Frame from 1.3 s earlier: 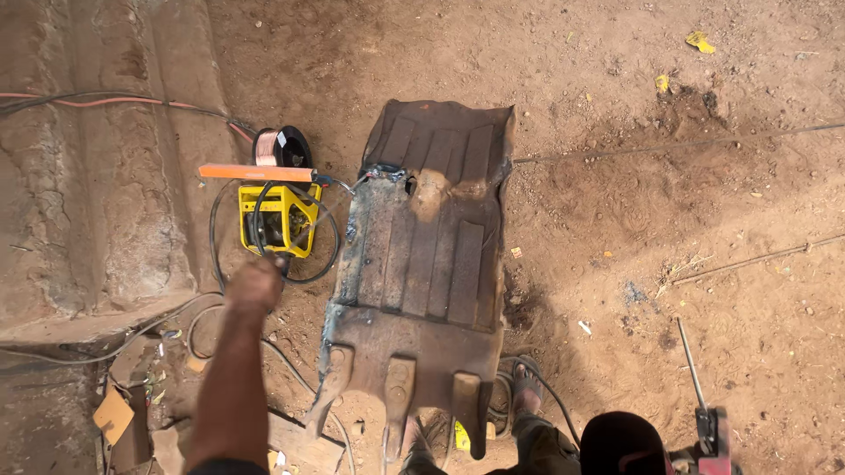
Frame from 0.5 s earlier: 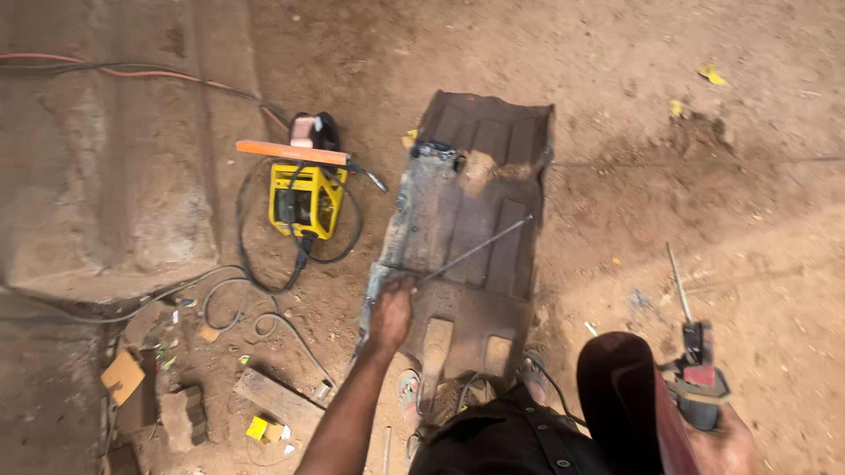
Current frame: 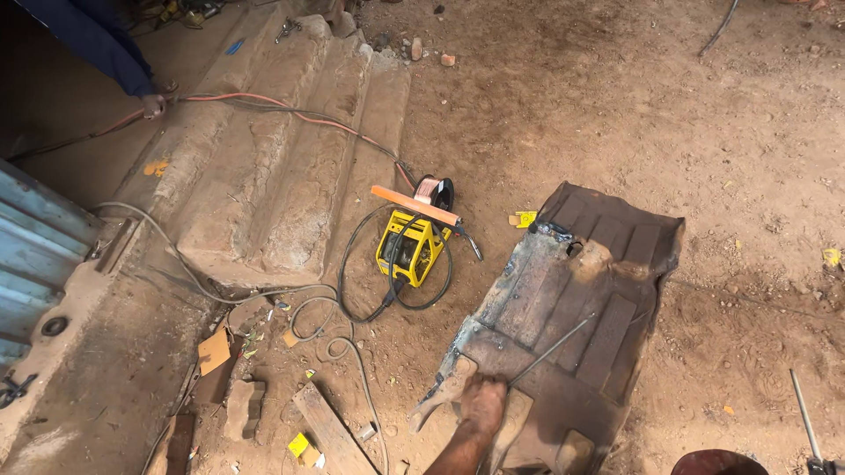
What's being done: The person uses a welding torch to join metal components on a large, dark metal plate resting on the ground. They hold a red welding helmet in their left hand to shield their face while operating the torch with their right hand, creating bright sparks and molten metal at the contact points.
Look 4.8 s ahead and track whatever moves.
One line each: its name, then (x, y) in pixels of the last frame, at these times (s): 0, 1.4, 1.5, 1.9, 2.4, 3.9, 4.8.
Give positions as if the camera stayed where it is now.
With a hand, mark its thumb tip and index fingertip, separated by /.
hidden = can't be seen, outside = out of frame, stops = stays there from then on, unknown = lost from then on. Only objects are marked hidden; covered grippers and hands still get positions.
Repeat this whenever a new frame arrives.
red welding face shield: hidden (619, 401) (500, 270) (388, 220) (481, 222) (459, 211) (495, 223)
welding torch (electrode holder with electrode): hidden (690, 324) (652, 313) (565, 300) (569, 302) (568, 302) (563, 306)
thin metal rod: (551, 350) (504, 364) stops
left hand: (497, 389)/(500, 383) (546, 384)/(541, 366) (470, 313)/(473, 317) (400, 245)/(408, 271) (470, 245)/(471, 260) (458, 235)/(461, 263) (487, 249)/(485, 272)

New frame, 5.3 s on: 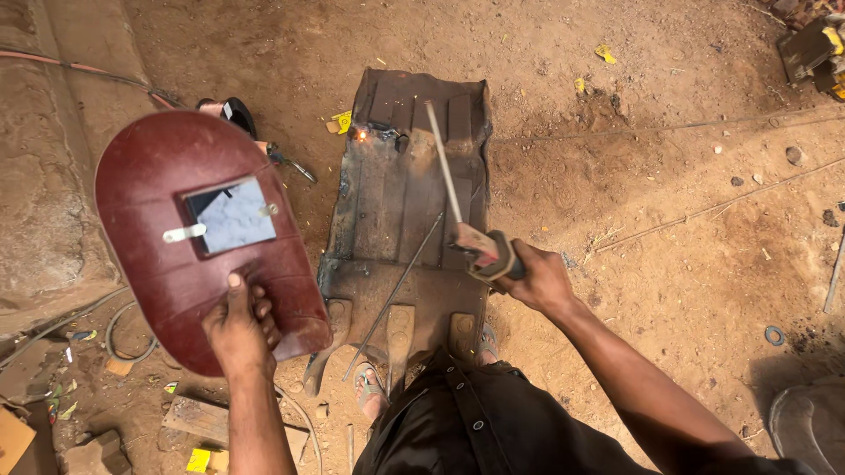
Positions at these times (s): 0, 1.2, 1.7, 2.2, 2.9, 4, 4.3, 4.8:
red welding face shield: (209, 244) (654, 389) (640, 451) outside outside outside outside (662, 465)
welding torch (electrode holder with electrode): (488, 256) (609, 298) (631, 326) (643, 354) (676, 350) (664, 343) (665, 347) (647, 323)
thin metal rod: (393, 294) (393, 294) (420, 280) (419, 273) (470, 225) (470, 210) (471, 221) (478, 220)
left hand: (236, 277)/(262, 298) (674, 432)/(673, 432) (403, 351)/(397, 357) (382, 353)/(379, 340) (465, 294)/(464, 299) (462, 274)/(459, 281) (474, 284)/(474, 295) (484, 279)/(484, 287)
right hand: (493, 276)/(507, 252) (611, 357)/(611, 342) (649, 438)/(656, 425) outside (659, 423)/(668, 415) (649, 419)/(660, 412) (649, 422)/(659, 416) (631, 366)/(640, 354)

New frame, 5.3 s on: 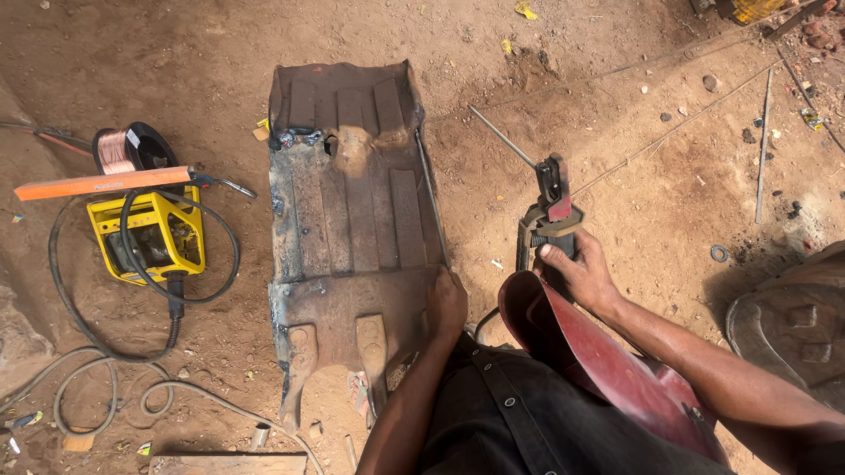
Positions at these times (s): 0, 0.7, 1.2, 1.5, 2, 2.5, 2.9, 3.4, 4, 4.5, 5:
red welding face shield: (602, 369) (585, 349) (584, 348) (585, 347) (582, 347) (578, 371) (605, 421) (597, 419) (560, 381) (608, 392) (341, 206)
welding torch (electrode holder with electrode): (556, 211) (524, 206) (518, 202) (517, 199) (520, 198) (528, 201) (527, 218) (561, 230) (563, 245) (601, 227) (565, 203)
left hand: (451, 273)/(443, 268) (453, 273)/(451, 277) (453, 274)/(450, 277) (456, 274)/(452, 280) (458, 279)/(452, 283) (467, 284)/(462, 284) (487, 262)/(480, 266) (512, 268)/(503, 272) (530, 274)/(520, 276) (578, 355)/(566, 352) (322, 276)/(325, 279)
right hand: (543, 250)/(544, 244) (526, 231)/(516, 235) (520, 222)/(511, 229) (518, 220)/(509, 225) (519, 218)/(511, 228) (527, 219)/(512, 229) (524, 239)/(511, 247) (561, 247)/(538, 251) (561, 259)/(540, 262) (601, 243)/(576, 245) (566, 227)/(545, 225)

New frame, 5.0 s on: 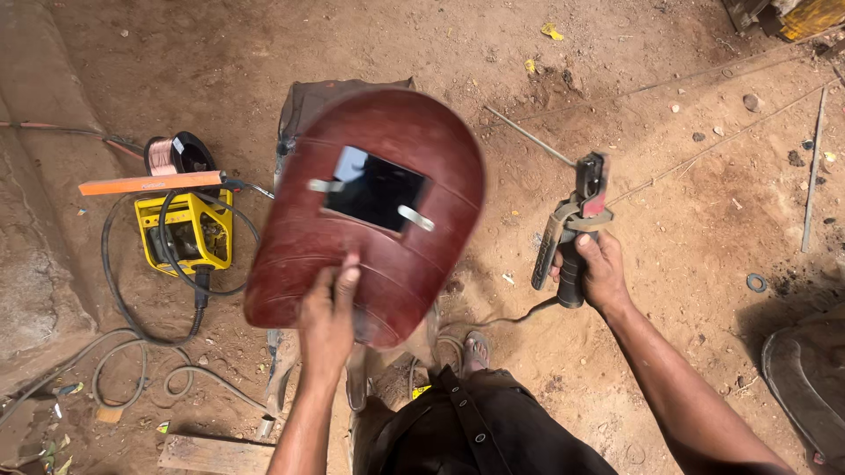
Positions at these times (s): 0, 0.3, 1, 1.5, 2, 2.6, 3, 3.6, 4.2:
red welding face shield: (370, 218) (226, 183) (330, 159) (377, 167) (385, 171) (344, 162) (335, 160) (372, 165) (374, 171)
welding torch (electrode holder with electrode): (585, 215) (533, 211) (514, 207) (507, 204) (506, 201) (505, 194) (506, 182) (497, 180) (495, 180)
left hand: (351, 283)/(354, 286) (254, 225)/(277, 246) (330, 200)/(344, 221) (368, 200)/(374, 225) (376, 203)/(382, 229) (343, 197)/(359, 207) (333, 196)/(350, 213) (361, 200)/(373, 205) (363, 201)/(373, 228)
right hand: (586, 239)/(566, 238) (537, 229)/(524, 228) (517, 219)/(511, 227) (509, 214)/(504, 221) (506, 211)/(503, 221) (506, 203)/(501, 213) (505, 192)/(500, 206) (499, 188)/(493, 202) (497, 188)/(493, 202)

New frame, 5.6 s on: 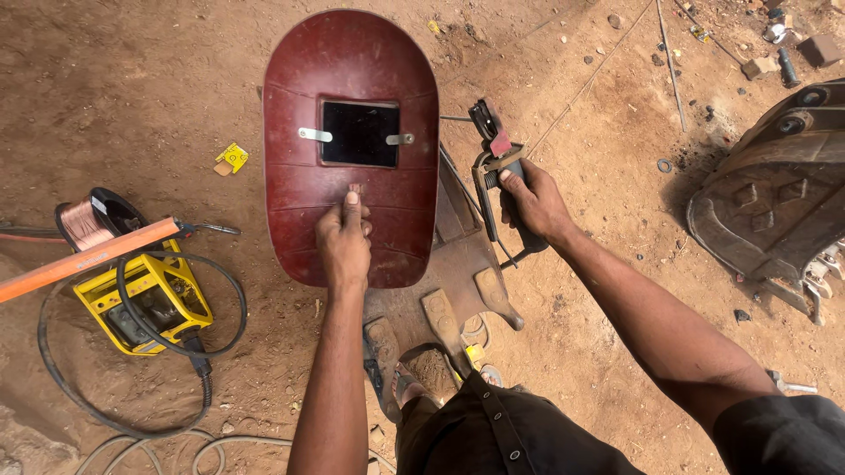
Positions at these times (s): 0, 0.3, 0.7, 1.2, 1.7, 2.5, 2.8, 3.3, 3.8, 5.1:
red welding face shield: (351, 150) (396, 151) (408, 154) (407, 158) (304, 162) (377, 150) (371, 172) (284, 199) (240, 156) (347, 141)
welding torch (electrode holder with electrode): (499, 158) (505, 158) (510, 163) (511, 163) (487, 197) (476, 199) (471, 189) (463, 175) (491, 244) (493, 202)
left hand: (352, 193)/(370, 213) (385, 193)/(398, 213) (396, 192)/(406, 214) (394, 197)/(403, 199) (314, 205)/(335, 218) (367, 198)/(380, 206) (360, 193)/(372, 217) (281, 223)/(303, 252) (242, 202)/(264, 227) (333, 172)/(348, 190)
right hand: (502, 170)/(502, 181) (501, 167)/(500, 177) (505, 168)/(500, 178) (503, 170)/(503, 181) (486, 218)/(500, 210) (473, 218)/(489, 217) (457, 197)/(480, 191) (463, 197)/(485, 185) (490, 272)/(513, 256) (495, 210)/(489, 220)

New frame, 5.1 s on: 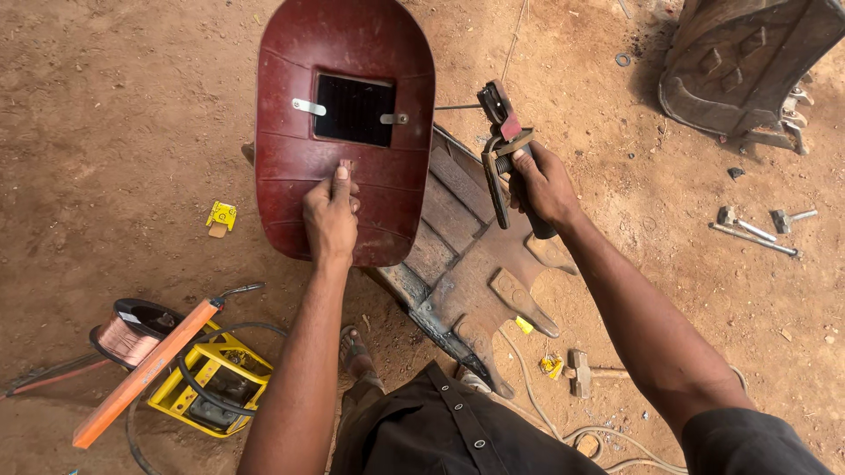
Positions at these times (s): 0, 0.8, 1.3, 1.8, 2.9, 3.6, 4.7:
red welding face shield: (345, 129) (384, 142) (307, 126) (337, 126) (353, 132) (361, 132) (348, 132)
left hand: (343, 166)/(360, 180) (375, 176)/(386, 185) (318, 163)/(338, 174) (337, 162)/(351, 192) (353, 162)/(365, 193) (358, 164)/(371, 190) (350, 166)/(363, 191)

